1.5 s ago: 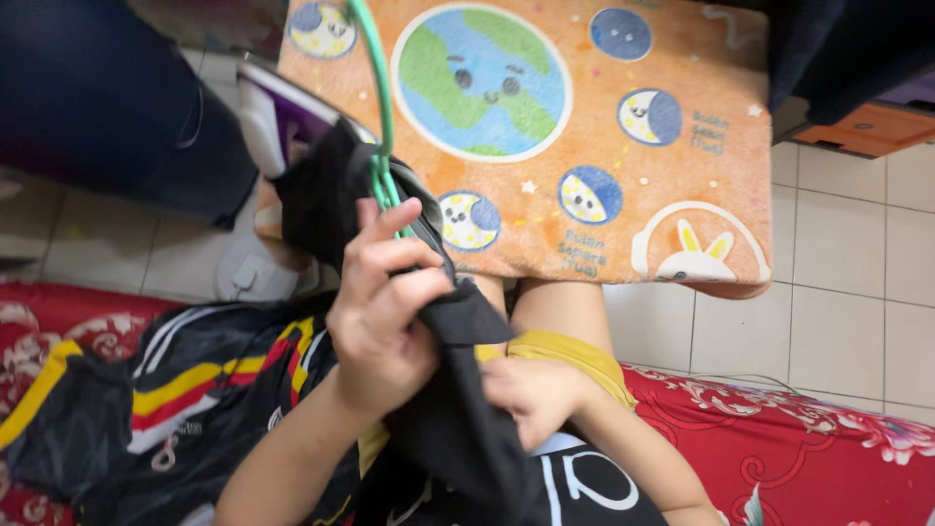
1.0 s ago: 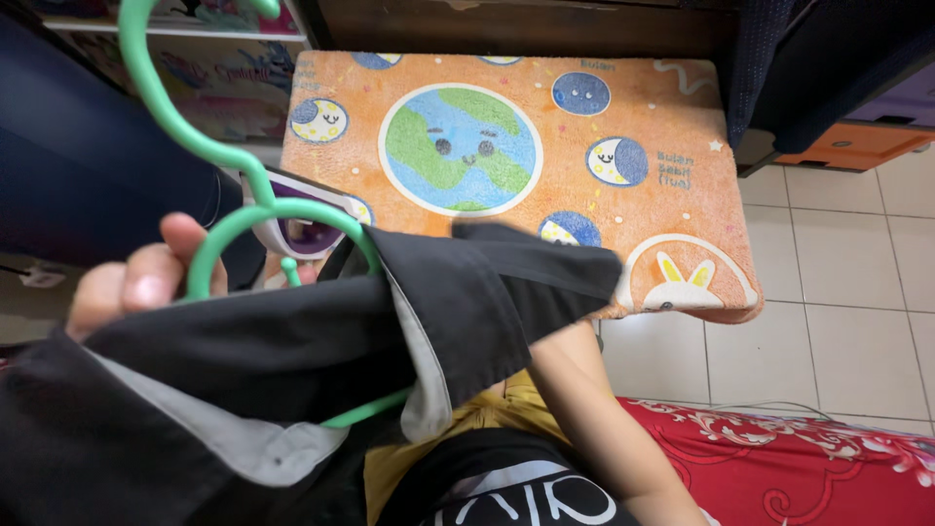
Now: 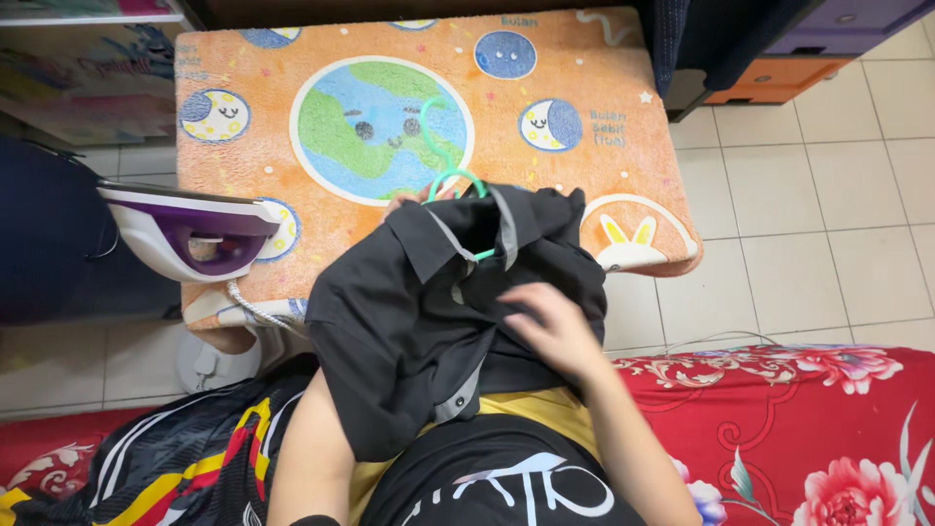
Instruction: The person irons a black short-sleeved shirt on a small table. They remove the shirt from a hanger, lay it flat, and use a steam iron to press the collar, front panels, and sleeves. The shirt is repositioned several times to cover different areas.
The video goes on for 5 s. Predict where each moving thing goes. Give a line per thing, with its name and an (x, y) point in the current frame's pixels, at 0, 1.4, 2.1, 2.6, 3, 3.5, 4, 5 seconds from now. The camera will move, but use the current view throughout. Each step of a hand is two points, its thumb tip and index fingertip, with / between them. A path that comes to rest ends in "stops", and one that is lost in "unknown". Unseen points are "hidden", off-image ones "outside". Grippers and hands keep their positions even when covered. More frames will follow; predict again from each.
black short-sleeved shirt: (446, 314) (453, 270) (450, 266) (447, 268) (446, 263) (446, 262) (445, 261) (473, 324)
green plastic hanger: (456, 183) (410, 154) (410, 154) (410, 154) (410, 154) (410, 154) (410, 154) (467, 274)
left hand: (455, 201)/(462, 194) (421, 248)/(397, 224) (429, 248)/(432, 235) (436, 254)/(441, 236) (441, 251)/(436, 235) (437, 245)/(439, 236) (438, 247)/(439, 237) (466, 320)/(493, 244)
right hand: (517, 323)/(513, 301) (487, 299)/(485, 290) (441, 246)/(454, 239) (443, 247)/(452, 243) (452, 244)/(459, 244) (452, 242)/(457, 242) (457, 238)/(461, 237) (646, 282)/(641, 276)

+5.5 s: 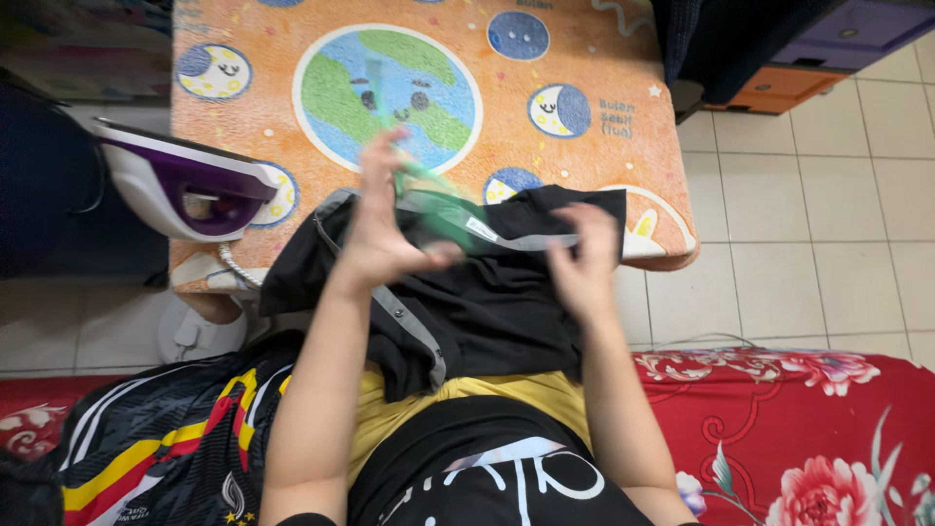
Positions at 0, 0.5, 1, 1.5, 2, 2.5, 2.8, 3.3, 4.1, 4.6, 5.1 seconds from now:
black short-sleeved shirt: (460, 292) (448, 286) (455, 293) (449, 284) (547, 340) (534, 351) (480, 315) (487, 320) (497, 327) (464, 249) (462, 252)
green plastic hanger: (424, 190) (230, 325) (171, 474) (183, 448) stops
left hand: (457, 257)/(417, 174) (273, 407)/(198, 302) (215, 487)/(119, 475) (535, 330)/(556, 251) (448, 432)/(481, 372) (433, 349)/(427, 298) (431, 321)/(409, 270) (434, 305)/(440, 289) (332, 286)/(322, 275) (341, 122)/(338, 102) (357, 124)/(347, 86)
right hand: (555, 246)/(562, 218) (472, 254)/(482, 221) (563, 243)/(585, 213) (544, 314)/(543, 300) (760, 389)/(744, 388) (785, 296)/(789, 276) (566, 247)/(572, 219) (546, 280)/(542, 254) (682, 281)/(675, 255) (580, 154)/(563, 114) (531, 155)/(532, 119)

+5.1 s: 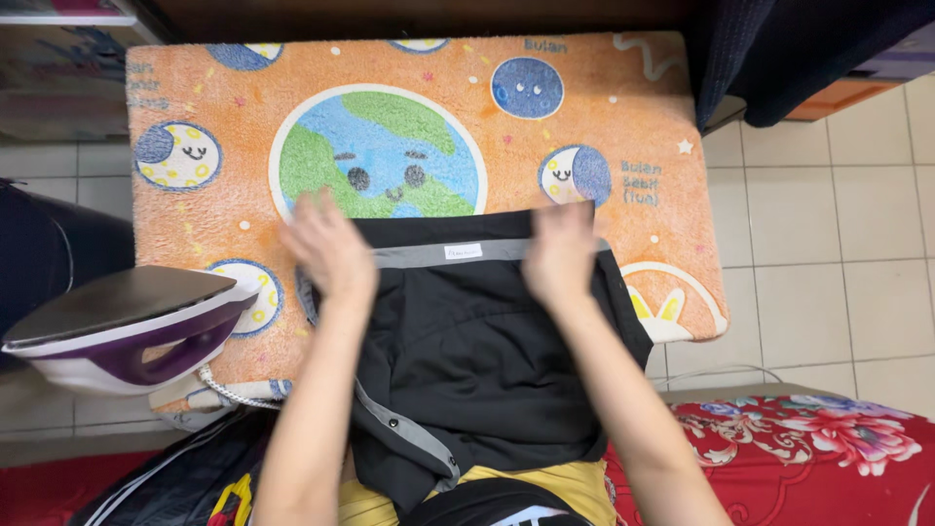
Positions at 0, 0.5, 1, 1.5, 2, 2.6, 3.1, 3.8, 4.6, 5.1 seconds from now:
purple and white steam iron: (134, 329) (134, 329) (134, 329) (146, 297) (426, 259) (473, 238) (533, 231) (527, 217) (481, 251) (338, 258)
left hand: (336, 227)/(319, 189) (405, 252)/(374, 210) (343, 320)/(329, 304) (173, 335)/(118, 321) (458, 269)/(438, 239) (497, 249)/(484, 227) (553, 246)/(558, 218) (548, 214)/(546, 204) (504, 259)/(493, 237) (375, 271)/(341, 243)
right hand: (543, 242)/(544, 200) (520, 250)/(546, 207) (516, 273)/(541, 232) (517, 306)/(528, 265) (521, 314)/(535, 275) (544, 302)/(578, 264) (560, 297)/(604, 267) (543, 293)/(563, 259) (552, 299)/(574, 264) (540, 295)/(553, 260)

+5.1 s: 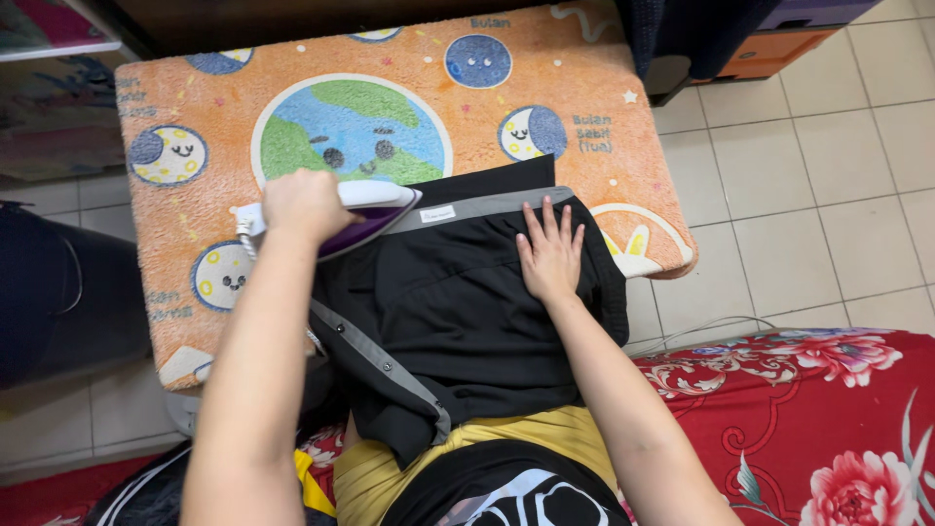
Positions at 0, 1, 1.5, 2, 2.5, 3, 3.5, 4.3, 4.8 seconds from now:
purple and white steam iron: (329, 216) (293, 201) (347, 207) (426, 182) (449, 195) (497, 181) (521, 180) (503, 177) (503, 187)
left hand: (363, 223)/(330, 202) (323, 215)/(293, 186) (370, 224)/(352, 196) (451, 194)/(432, 167) (473, 205)/(452, 181) (515, 195)/(502, 174) (537, 187)/(526, 168) (525, 189)/(506, 163) (525, 196)/(509, 170)
right hand: (518, 237)/(526, 204) (521, 237)/(529, 206) (529, 241)/(536, 210) (534, 240)/(545, 211) (538, 242)/(557, 212) (545, 238)/(582, 206) (545, 238)/(584, 205) (541, 248)/(564, 214) (544, 246)/(578, 211)

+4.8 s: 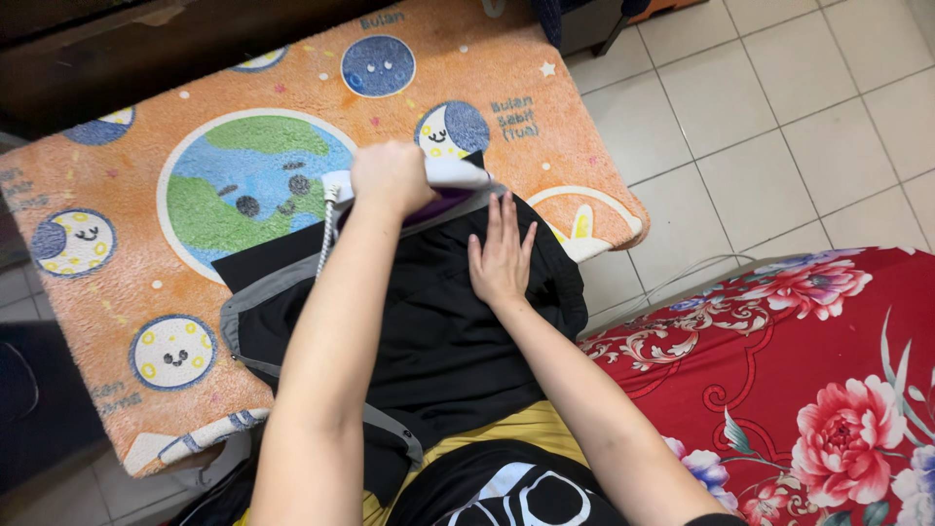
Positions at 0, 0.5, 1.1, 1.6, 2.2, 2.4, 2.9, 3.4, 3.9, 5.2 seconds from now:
purple and white steam iron: (406, 190) (362, 225) (372, 220) (433, 189) (410, 199) (413, 186) (399, 198) (287, 249) (221, 272) (305, 233)
left hand: (432, 195)/(409, 171) (394, 227)/(365, 211) (392, 222)/(378, 209) (443, 180)/(437, 168) (430, 202)/(413, 189) (430, 184)/(414, 171) (426, 199)/(397, 183) (324, 251)/(282, 234) (254, 276)/(218, 258) (326, 240)/(302, 220)
right hand: (472, 239)/(497, 195) (466, 240)/(478, 201) (470, 234)/(499, 193) (473, 231)/(505, 190) (471, 238)/(490, 197) (470, 236)/(489, 196) (470, 238)/(475, 202) (464, 240)/(467, 204) stops

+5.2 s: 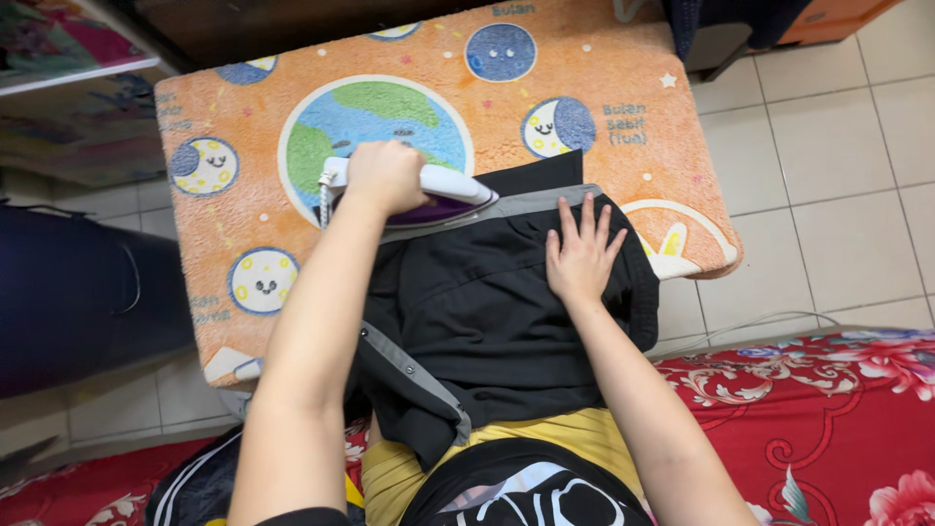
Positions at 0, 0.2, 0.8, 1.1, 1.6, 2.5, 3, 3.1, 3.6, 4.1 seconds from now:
purple and white steam iron: (409, 193) (438, 179) (478, 176) (496, 170) (511, 169) (511, 176) (388, 197) (376, 213) (339, 215) (335, 205)
left hand: (426, 203)/(409, 180) (458, 191)/(441, 167) (492, 190)/(476, 166) (515, 184)/(499, 160) (530, 180)/(515, 155) (529, 161)/(528, 154) (420, 202)/(388, 186) (402, 219)/(376, 198) (368, 218)/(338, 201) (363, 209)/(338, 189)
right hand: (549, 235)/(562, 199) (550, 235)/(563, 199) (552, 234)/(572, 196) (554, 234)/(574, 196) (558, 234)/(592, 195) (555, 234)/(572, 195) (556, 231)/(567, 195) (554, 233)/(568, 196) (459, 241)/(462, 201) (461, 238)/(467, 197)

